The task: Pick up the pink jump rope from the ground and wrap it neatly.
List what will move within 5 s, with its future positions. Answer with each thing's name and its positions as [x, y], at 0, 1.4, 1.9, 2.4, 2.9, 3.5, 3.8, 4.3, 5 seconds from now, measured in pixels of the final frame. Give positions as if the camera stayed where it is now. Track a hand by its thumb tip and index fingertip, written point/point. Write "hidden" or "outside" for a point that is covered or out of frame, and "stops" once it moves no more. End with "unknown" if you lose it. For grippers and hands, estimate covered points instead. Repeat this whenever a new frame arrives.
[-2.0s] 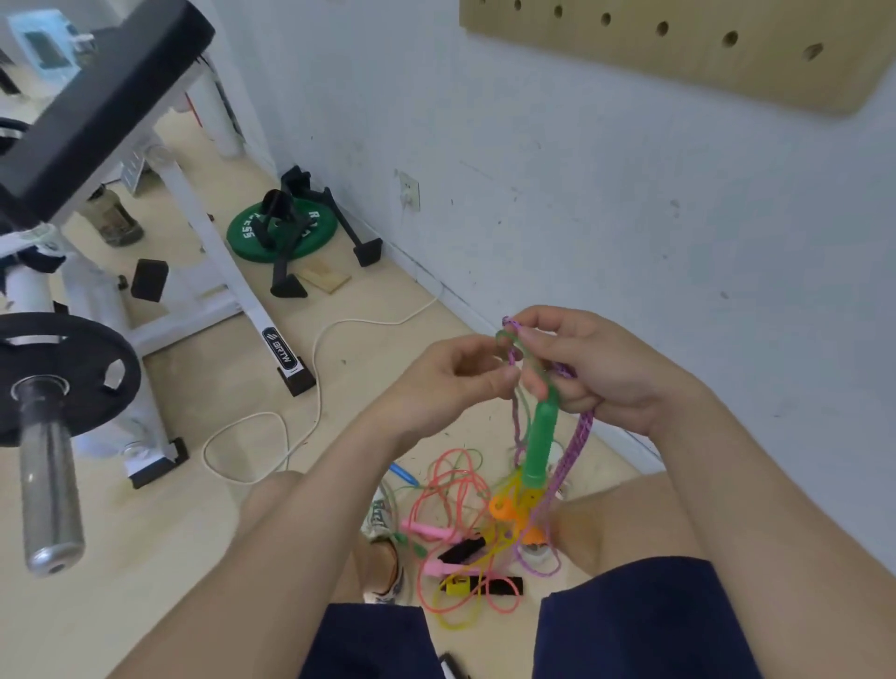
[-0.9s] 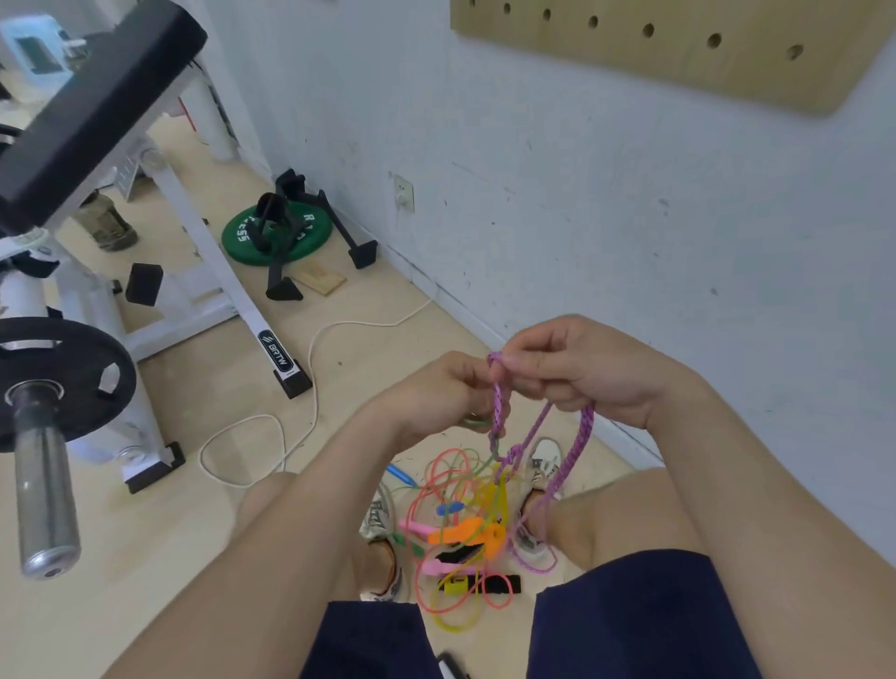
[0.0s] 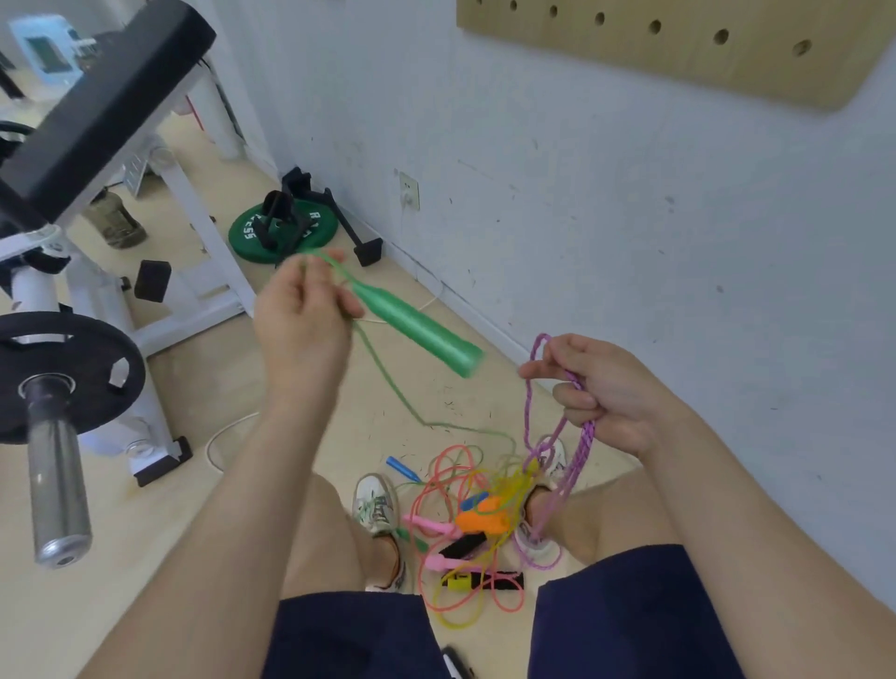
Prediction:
pink braided jump rope with black and yellow handles: [560, 427] [521, 399] [495, 418] [491, 410] [475, 428] [498, 398] [497, 402] [526, 428] [548, 380]
green jump rope: [413, 350] [416, 540] stops
yellow jump rope with orange handles: [490, 512] [490, 512] [490, 512] [490, 512] [490, 512] [490, 512] [490, 512] [490, 512] [479, 471]
left hand: [315, 269]/[348, 257] [466, 335]/[481, 368] [485, 349]/[499, 355] [467, 340]/[475, 327] [486, 354]/[477, 311] [428, 350]/[469, 323] [448, 312]/[434, 335] [471, 415]/[495, 424] [453, 415]/[461, 411]
right hand: [549, 346]/[555, 361] [548, 349]/[535, 364] [498, 389]/[487, 374] [498, 373]/[499, 372] [548, 335]/[565, 332] [490, 363]/[501, 404] [502, 441]/[528, 471] [516, 394]/[508, 398] [546, 316]/[553, 353]

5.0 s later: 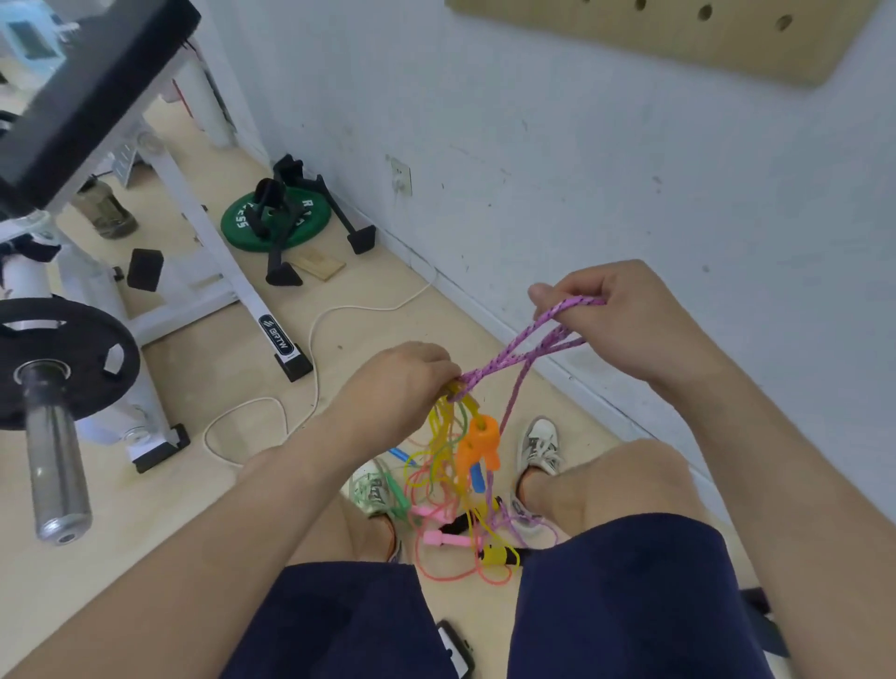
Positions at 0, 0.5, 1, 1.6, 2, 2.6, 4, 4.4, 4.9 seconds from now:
pink braided jump rope with black and yellow handles: [529, 350] [532, 399] [563, 369] [505, 394] [518, 371] [477, 360] [491, 370] [455, 346] [488, 345]
yellow jump rope with orange handles: [465, 441] [462, 400] [392, 319] [431, 519] stops
left hand: [441, 390]/[449, 386] [440, 337]/[443, 334] [288, 248]/[292, 260] [497, 355]/[508, 356] [445, 316]/[430, 318] [399, 258]/[411, 305] [377, 171]/[461, 224] [280, 206]/[337, 205] [463, 329]/[451, 308]
right hand: [527, 288]/[534, 324] [515, 381]/[544, 368] [591, 327]/[590, 381] [494, 327]/[502, 346] [574, 324]/[573, 344] [522, 357]/[522, 361] [509, 348]/[471, 419] [492, 397]/[495, 425] [477, 414]/[505, 369]

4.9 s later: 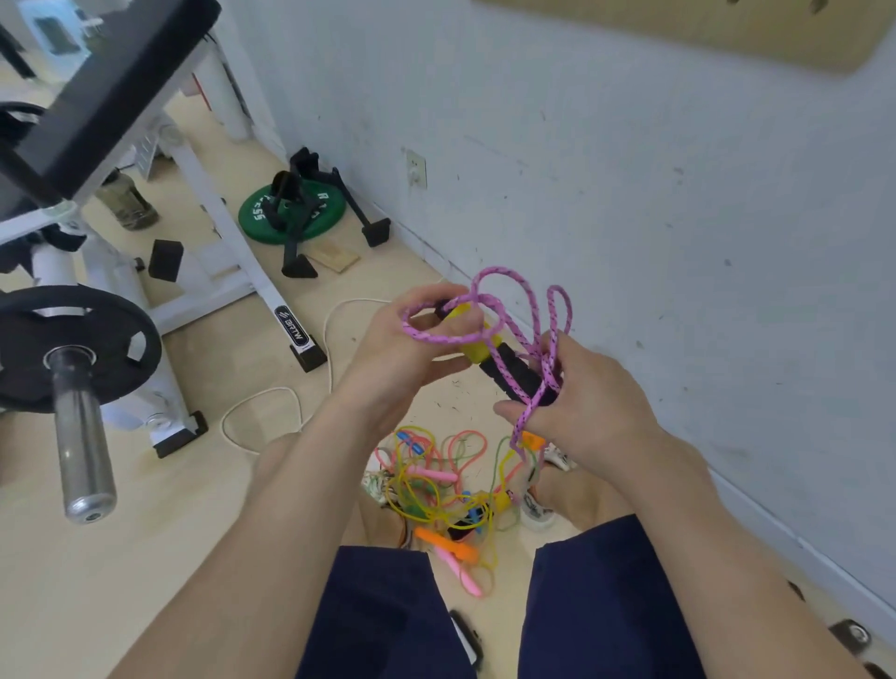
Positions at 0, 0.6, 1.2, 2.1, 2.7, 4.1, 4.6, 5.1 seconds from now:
pink braided jump rope with black and yellow handles: [504, 336] [495, 345] [504, 346] [491, 365] [477, 375] [472, 364] [487, 343] [463, 316]
yellow jump rope with orange handles: [445, 504] [445, 504] [445, 504] [445, 504] [445, 504] [445, 504] [445, 504] [471, 430]
left hand: [480, 319]/[468, 299] [445, 291]/[468, 310] [457, 317]/[474, 324] [425, 265]/[435, 310] [311, 331]/[315, 290] [454, 364]/[473, 373] [484, 271]/[505, 294] [458, 178]/[504, 196]
right hand: [492, 405]/[521, 360] [489, 406]/[525, 375] [472, 418]/[493, 367] [506, 425]/[517, 340] [636, 344]/[524, 329] [510, 343]/[528, 299] [462, 426]/[482, 405] [467, 431]/[482, 391]

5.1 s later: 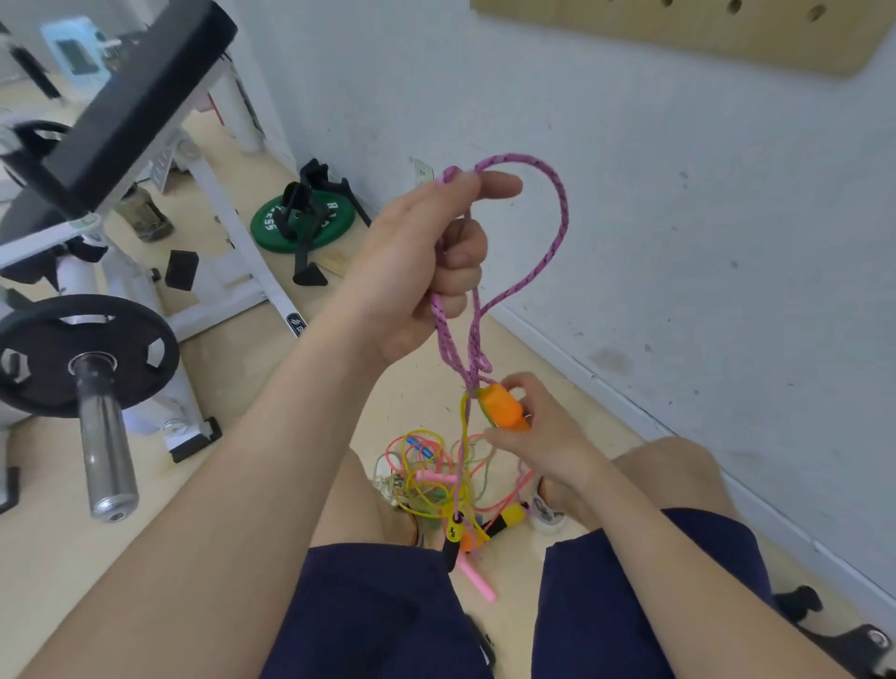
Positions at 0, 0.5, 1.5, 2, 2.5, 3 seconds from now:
pink braided jump rope with black and yellow handles: [476, 315] [444, 318] [475, 332] [458, 369] [501, 349] [534, 364]
yellow jump rope with orange handles: [483, 427] [471, 427] [465, 491] stops
left hand: [470, 184]/[513, 201] [425, 180]/[470, 178] [488, 215]/[521, 226] [428, 152]/[441, 224] [453, 250]/[455, 280] [384, 369]/[395, 402]
right hand: [479, 430]/[493, 391] [472, 422]/[472, 399] [426, 380]/[433, 409] [535, 389]/[549, 360] [499, 319]/[487, 363] [583, 267]/[580, 294]

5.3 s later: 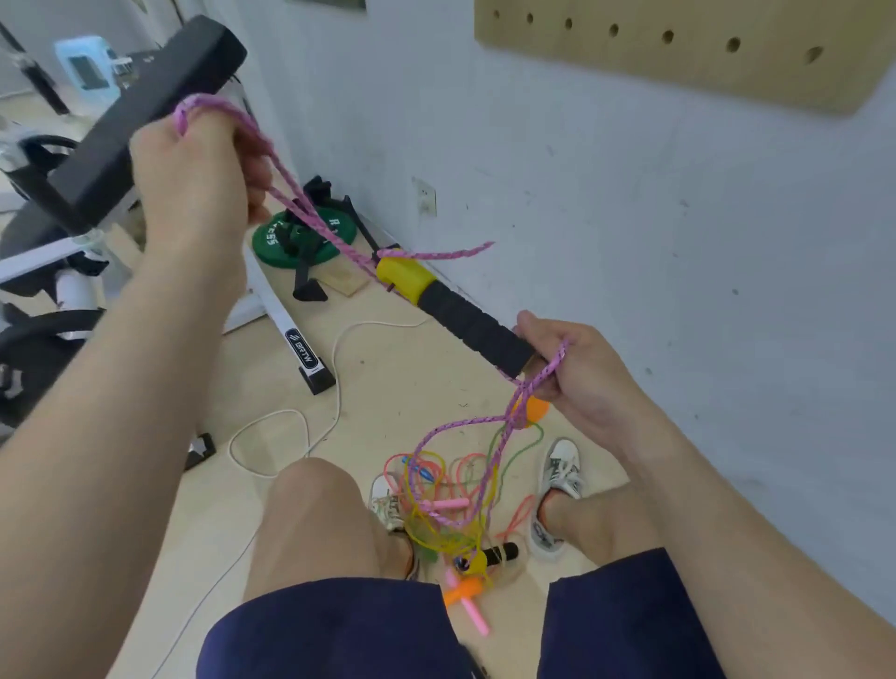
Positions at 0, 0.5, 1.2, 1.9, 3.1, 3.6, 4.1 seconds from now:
pink braided jump rope with black and yellow handles: hidden [470, 366] [463, 345] [433, 344] [450, 319] [479, 366] [499, 328]

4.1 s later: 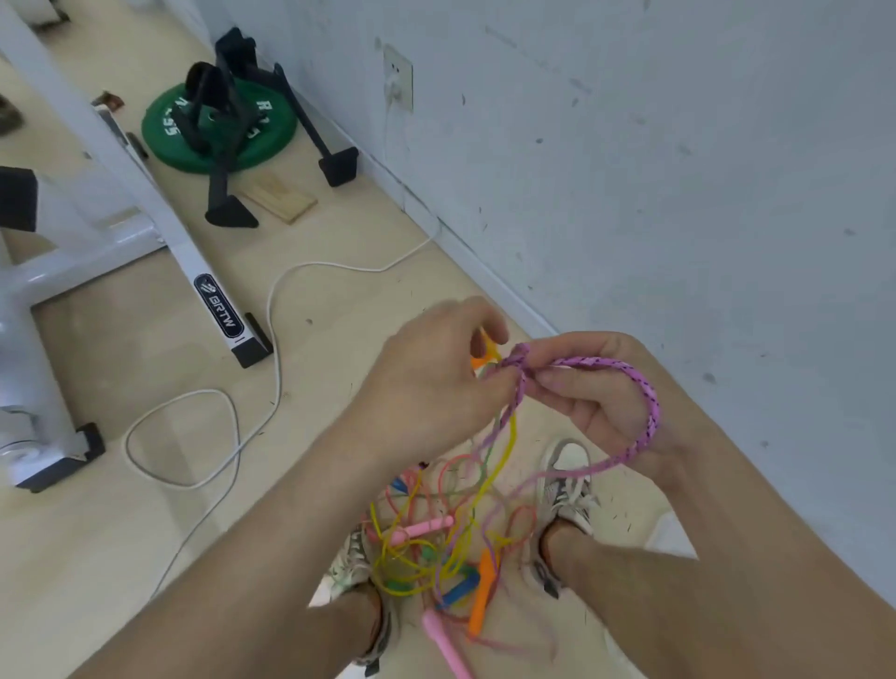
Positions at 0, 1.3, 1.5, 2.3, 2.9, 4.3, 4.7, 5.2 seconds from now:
pink braided jump rope with black and yellow handles: [560, 392] [497, 377] [511, 393] [531, 386] [504, 407] [529, 394] [553, 434] [562, 446]
yellow jump rope with orange handles: [451, 525] [451, 525] [451, 525] [451, 525] [451, 525] [451, 525] [451, 525] [477, 437]
left hand: [527, 362]/[519, 355] [416, 338]/[409, 341] [436, 360]/[455, 355] [503, 372]/[540, 360] [465, 377]/[501, 341] [449, 381]/[419, 399] [491, 391]/[491, 405] [489, 445]/[477, 426]
right hand: [535, 381]/[523, 368] [547, 359]/[545, 391] [546, 367]/[537, 390] [527, 350]/[528, 357] [516, 391]/[523, 356] [555, 375]/[564, 400] [537, 344]/[507, 357] [555, 382]/[522, 362]

